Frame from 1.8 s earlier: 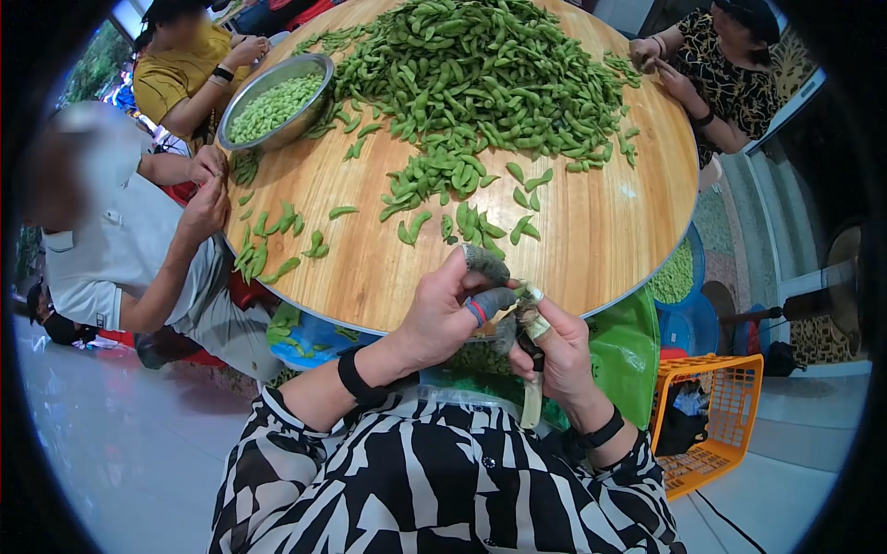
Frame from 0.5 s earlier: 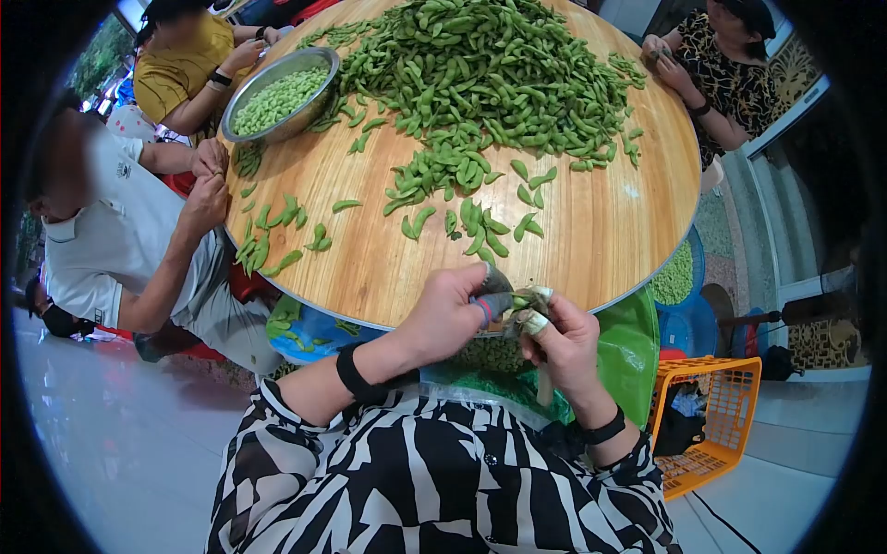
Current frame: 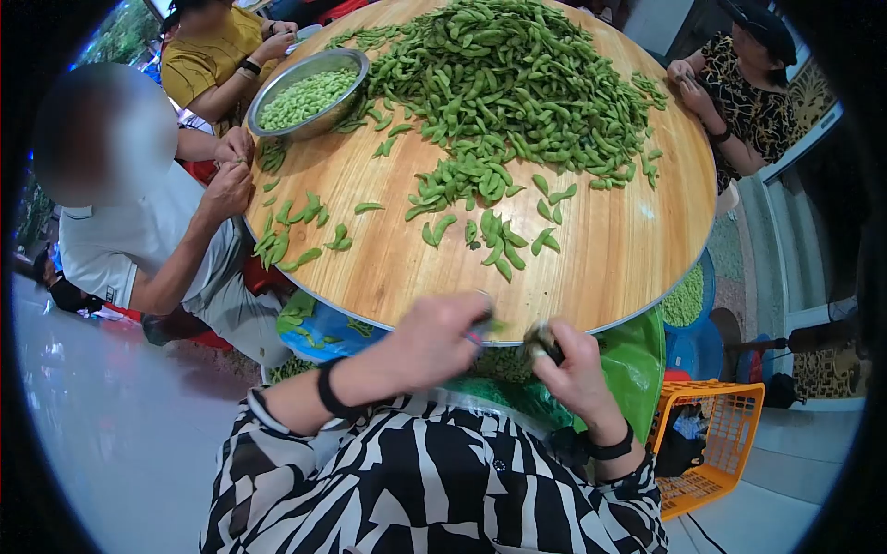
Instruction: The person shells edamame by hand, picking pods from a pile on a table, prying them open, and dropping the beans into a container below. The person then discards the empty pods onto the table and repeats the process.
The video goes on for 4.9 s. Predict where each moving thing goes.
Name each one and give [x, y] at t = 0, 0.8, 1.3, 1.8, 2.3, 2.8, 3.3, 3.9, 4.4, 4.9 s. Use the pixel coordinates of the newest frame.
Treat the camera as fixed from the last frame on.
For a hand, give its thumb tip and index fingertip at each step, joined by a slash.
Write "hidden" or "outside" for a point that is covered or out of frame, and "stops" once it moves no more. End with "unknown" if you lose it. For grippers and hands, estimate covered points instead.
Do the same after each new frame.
small knife with cream handle: [551, 383] [547, 374] [545, 387] [550, 389] [550, 394] [554, 385] [556, 398] [592, 404] [563, 384] [550, 380]
green edamame pod: [496, 327] [338, 254] stops
green edamame pod: [442, 226] [498, 265] [538, 295] [536, 310] [529, 311] [542, 328] [543, 346] [564, 373] [435, 274] [334, 197]
left hand: [472, 331]/[481, 319] [507, 270]/[504, 264] [520, 297]/[525, 293] [512, 298]/[531, 299] [502, 320]/[512, 309] [526, 332]/[527, 338] [536, 357]/[544, 333] [529, 385]/[540, 370] [391, 200]/[391, 190] [442, 218]/[445, 203]
right hand: [537, 353]/[541, 337] [545, 327]/[525, 302] [551, 324]/[529, 289] [550, 329]/[528, 298] [546, 331]/[520, 300] [556, 326]/[546, 322] [553, 343]/[541, 345] [580, 366]/[572, 361] [569, 334]/[551, 318] [553, 326]/[524, 313]

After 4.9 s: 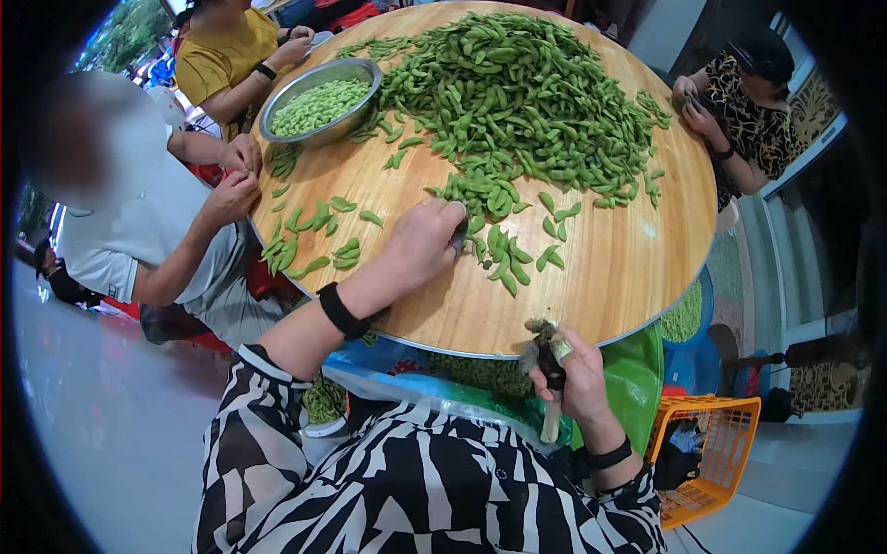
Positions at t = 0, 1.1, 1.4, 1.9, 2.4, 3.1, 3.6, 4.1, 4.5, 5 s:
small knife with cream handle: [553, 392] [545, 393] hidden hidden hidden [575, 423] [560, 409] [559, 406] [565, 411] hidden
green edamame pod: hidden [534, 312] [535, 333] [524, 383] [421, 288] stops
green edamame pod: hidden hidden hidden [510, 283] hidden hidden [547, 336] [545, 332] [551, 348] [540, 353]
left hand: [452, 232]/[455, 218] [522, 319]/[518, 298] [521, 320]/[523, 309] [512, 377]/[521, 363] [504, 306]/[513, 293] [509, 299]/[517, 284] [539, 342]/[540, 318] [536, 341]/[535, 315] [537, 340]/[537, 317] [525, 354]/[538, 330]
right hand: [557, 340]/[529, 327] [545, 335]/[529, 306] [544, 353]/[542, 318] [539, 400]/[538, 381] [547, 373]/[537, 352] [550, 367]/[542, 370] [560, 358]/[543, 330] [560, 353]/[543, 323] [555, 365]/[543, 332] [561, 368]/[557, 353]

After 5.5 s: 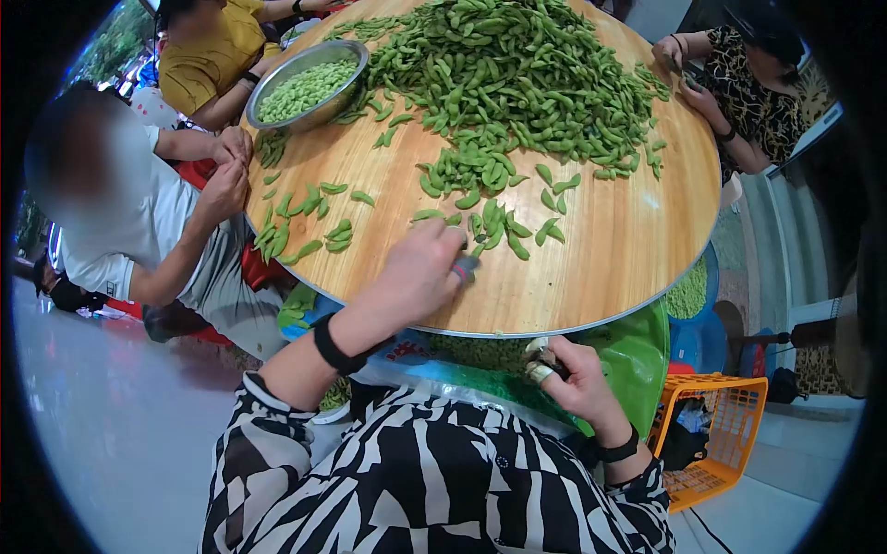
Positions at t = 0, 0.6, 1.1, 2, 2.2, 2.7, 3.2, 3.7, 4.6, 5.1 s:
small knife with cream handle: hidden [552, 383] [552, 382] [561, 393] [556, 394] [549, 378] [556, 386] [571, 396] hidden hidden
green edamame pod: [484, 292] [417, 247] stops
green edamame pod: [475, 252] [533, 297] [535, 302] [539, 312] [539, 309] [536, 301] [530, 308] [547, 326] [534, 340] [540, 351]
left hand: [456, 264]/[455, 249] [519, 302]/[522, 297] [522, 305]/[531, 293] [516, 321]/[527, 300] [508, 313]/[515, 300] [516, 293]/[521, 284] [522, 289]/[527, 290] [536, 308]/[540, 308] [524, 319]/[531, 316] [527, 337]/[534, 335]
right hand: [538, 370]/[533, 355] [554, 322]/[531, 292] [553, 328]/[532, 296] [556, 329]/[529, 300] [554, 325]/[528, 294] [544, 317]/[534, 290] [549, 332]/[534, 308] [563, 348]/[554, 327] [553, 359]/[556, 347] [551, 352]/[558, 334]

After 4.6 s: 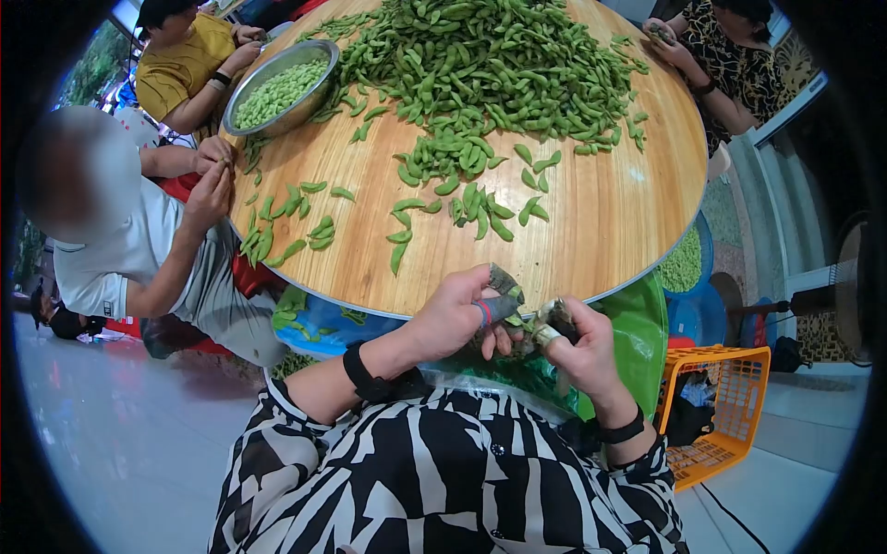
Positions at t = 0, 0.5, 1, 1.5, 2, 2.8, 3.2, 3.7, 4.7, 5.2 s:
green edamame pod: [518, 320] [525, 331] [483, 322] [514, 349] hidden hidden hidden [365, 243] hidden hidden
green edamame pod: [409, 204] [409, 204] [409, 204] [409, 204] [409, 204] [409, 204] [409, 204] [444, 226] [531, 284] [535, 289]
left hand: [511, 301]/[517, 297] [515, 319]/[523, 317] [467, 323]/[477, 312] [493, 347]/[498, 337] [180, 488]/[218, 551] [170, 511]/[188, 536] [306, 336]/[287, 337] [327, 266]/[323, 245] [520, 287]/[523, 284] [520, 290]/[527, 277]
right hand: [544, 339]/[546, 327] [541, 332]/[547, 314] [518, 357]/[526, 343] [529, 352]/[532, 332] [539, 353]/[535, 338] [521, 339]/[517, 332] [530, 335]/[520, 328] [536, 341]/[523, 335] [547, 304]/[524, 270] [550, 310]/[524, 279]

